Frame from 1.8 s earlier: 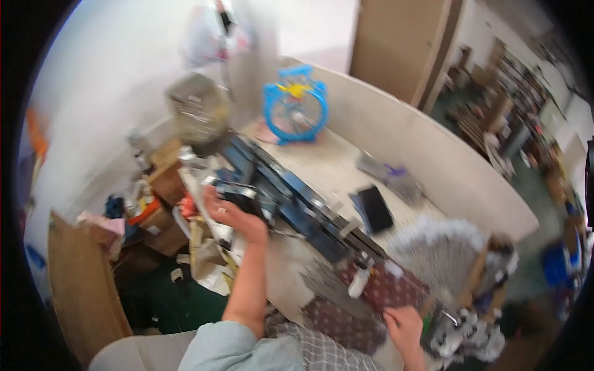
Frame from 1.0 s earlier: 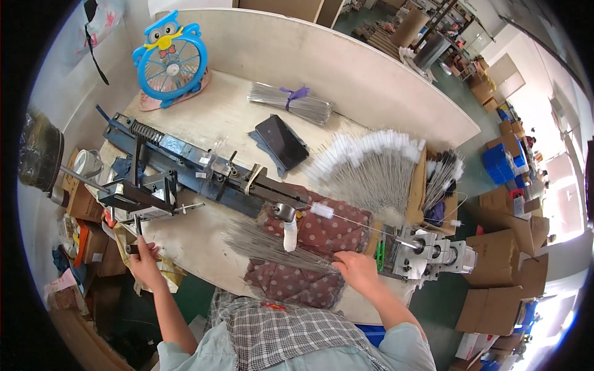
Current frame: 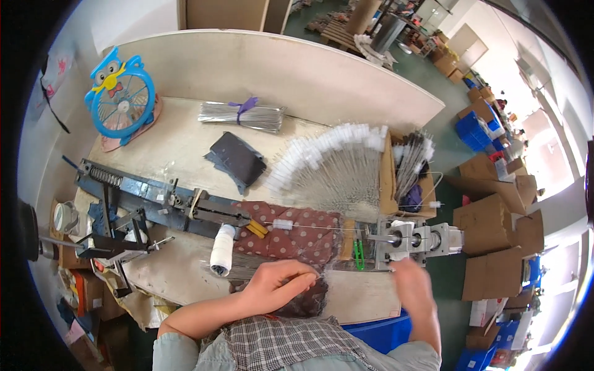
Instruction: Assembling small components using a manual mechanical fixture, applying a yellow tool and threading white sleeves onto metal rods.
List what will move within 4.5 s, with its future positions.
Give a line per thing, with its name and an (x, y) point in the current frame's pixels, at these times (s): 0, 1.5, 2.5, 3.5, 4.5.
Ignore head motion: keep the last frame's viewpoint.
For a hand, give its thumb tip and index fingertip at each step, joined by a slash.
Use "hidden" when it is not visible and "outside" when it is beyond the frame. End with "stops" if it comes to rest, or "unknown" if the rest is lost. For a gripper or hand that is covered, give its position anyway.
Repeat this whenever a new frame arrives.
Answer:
yellow tool: (257, 228) (257, 228) (266, 243) (305, 231) (273, 224)
white-wrapped clamp lever: (223, 249) (228, 249) (254, 255) stops
wire brush with white bristles: (353, 271) (309, 230) (294, 227) stops
left hand: (309, 279)/(312, 273) (216, 232)/(235, 239) (165, 250)/(174, 250) (288, 233)/(292, 234) (252, 222)/(272, 225)
right hand: (400, 275)/(395, 270) (253, 224)/(258, 222) (270, 248)/(275, 243) (313, 232)/(310, 223) (276, 223)/(277, 219)

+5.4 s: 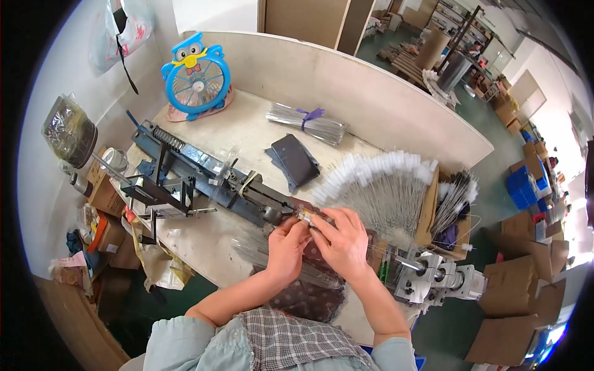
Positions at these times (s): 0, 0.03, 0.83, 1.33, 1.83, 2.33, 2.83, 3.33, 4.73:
white-wrapped clamp lever: (291, 239) (291, 239) (291, 239) (291, 239) (291, 239) (291, 239) (291, 239) (304, 242) (253, 218)
wire brush with white bristles: (329, 228) (329, 227) (335, 229) (336, 229) (339, 235) (346, 235) (346, 235) (346, 235) hidden
left hand: (305, 223)/(308, 218) (305, 223)/(308, 219) (307, 223)/(310, 221) (302, 219)/(309, 220) (278, 216)/(308, 219) (206, 227)/(213, 222) (146, 225)/(155, 228) (291, 230)/(300, 239) (362, 281)/(372, 277)
right hand: (320, 232)/(319, 218) (319, 232)/(318, 217) (322, 233)/(324, 220) (319, 229)/(323, 215) (333, 239)/(336, 232) (339, 277)/(339, 273) (350, 282)/(348, 277) (344, 280)/(344, 276) (448, 268)/(448, 260)

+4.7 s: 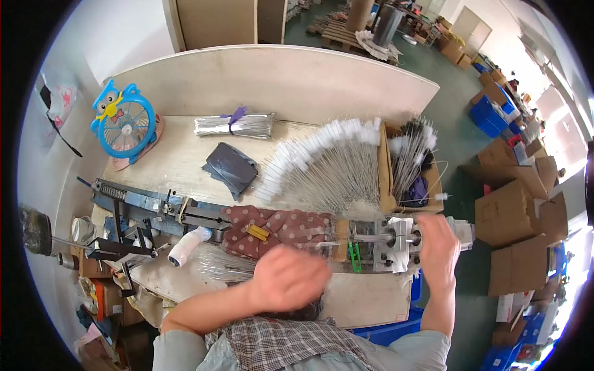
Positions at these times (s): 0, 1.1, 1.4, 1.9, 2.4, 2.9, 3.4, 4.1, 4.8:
yellow tool: (258, 233) (258, 233) (258, 233) (258, 233) (257, 232) (255, 232) (272, 245) (289, 227) (259, 213)
white-wrapped clamp lever: (188, 246) (188, 246) (192, 247) (174, 243) (242, 252) (233, 247) (239, 250) stops
wire brush with white bristles: (334, 244) (302, 236) (299, 232) (295, 232) (296, 231) (283, 231) stops
left hand: (324, 273)/(330, 267) (271, 248)/(273, 237) (196, 235)/(214, 243) (192, 229)/(215, 242) (249, 248)/(238, 262) (256, 252)/(247, 251) (164, 254)/(172, 255) (257, 242)/(263, 244) (250, 228)/(258, 231)
right hand: (420, 230)/(417, 222) (286, 236)/(286, 230) (243, 225)/(246, 222) (246, 223)/(247, 221) (245, 226)/(244, 222) (265, 245)/(264, 236) (271, 251)/(277, 244) (299, 229)/(298, 219) (266, 220)/(267, 212)

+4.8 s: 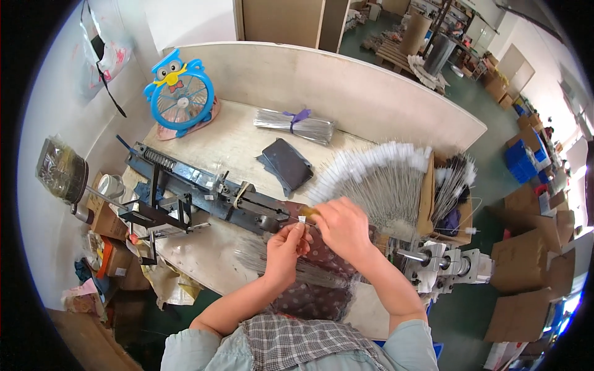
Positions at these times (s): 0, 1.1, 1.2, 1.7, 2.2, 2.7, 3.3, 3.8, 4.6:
yellow tool: (309, 212) (300, 220) (303, 220) (306, 220) (307, 219) (306, 222) (299, 233) stops
wire brush with white bristles: (329, 232) (326, 231) (328, 231) (330, 232) (332, 232) (332, 235) (343, 236) stops
left hand: (298, 225)/(305, 229) (296, 228)/(300, 224) (299, 227)/(303, 223) (294, 226)/(301, 224) (300, 225)/(303, 222) (273, 223)/(300, 221) (225, 243)/(231, 238) (141, 247)/(150, 248) (243, 235)/(271, 255)
right hand: (318, 220)/(320, 213) (312, 233)/(310, 222) (316, 234)/(314, 222) (311, 234)/(312, 218) (315, 233)/(316, 220) (330, 241)/(331, 232) (349, 278)/(351, 271) (359, 284)/(361, 278) (383, 279)/(381, 276)

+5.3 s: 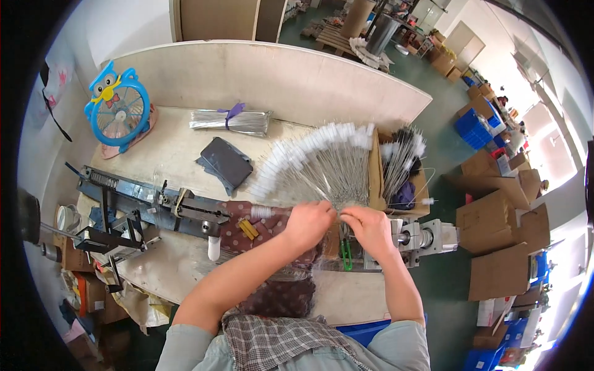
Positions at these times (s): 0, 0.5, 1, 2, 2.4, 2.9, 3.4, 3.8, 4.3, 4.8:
yellow tool: (248, 229) (248, 229) (248, 229) (251, 241) (273, 235) (288, 219) (252, 207) (254, 221) (249, 216) (245, 215)
white-wrapped clamp lever: (214, 247) (213, 246) (243, 247) (234, 247) stops
wire brush with white bristles: hidden (293, 226) (291, 225) (284, 223) (284, 223) (284, 223) (284, 223) (284, 223) (279, 221) (275, 221)
left hand: (327, 224)/(327, 218) (218, 246)/(237, 258) (244, 245)/(231, 257) (147, 248)/(154, 249) (162, 250)/(166, 251) (277, 227)/(282, 228) (245, 222)/(250, 224) (237, 220)/(257, 225) (237, 220)/(248, 218) (247, 222)/(250, 218)
right hand: (346, 217)/(347, 209) (244, 224)/(248, 219) (240, 219)/(244, 216) (255, 248)/(259, 240) (282, 237)/(280, 227) (297, 223)/(294, 214) (260, 215)/(262, 208) (258, 220)/(257, 214) (258, 226)/(255, 212) (262, 229)/(256, 217)

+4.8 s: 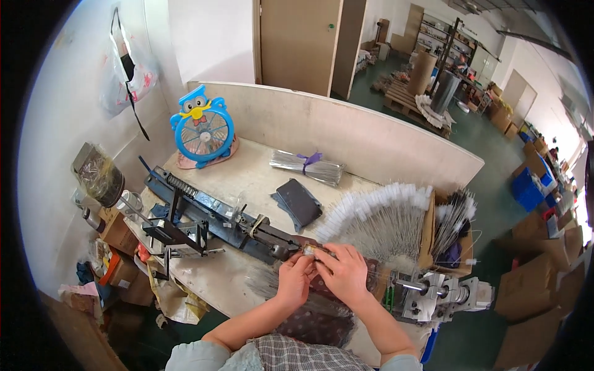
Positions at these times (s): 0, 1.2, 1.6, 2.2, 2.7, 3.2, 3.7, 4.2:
yellow tool: (311, 249) (314, 251) (316, 249) (316, 261) (312, 264) stops
white-wrapped clamp lever: (294, 273) (294, 273) (294, 273) (294, 273) (294, 273) (294, 273) (265, 259) (266, 259)
wire brush with white bristles: (334, 261) (339, 263) (342, 262) (342, 264) (350, 267) stops
left hand: (310, 256)/(313, 253) (306, 255)/(314, 253) (310, 255)/(316, 254) (291, 253)/(313, 255) (149, 258)/(159, 262) (223, 272)/(230, 272) (267, 259)/(283, 270) (379, 276)/(382, 270)
right hand: (322, 264)/(321, 252) (323, 263)/(323, 252) (325, 264)/(326, 252) (342, 271)/(344, 261) (354, 312)/(355, 310) (366, 310)/(365, 306) (375, 312)/(374, 309) (407, 265)/(406, 258)

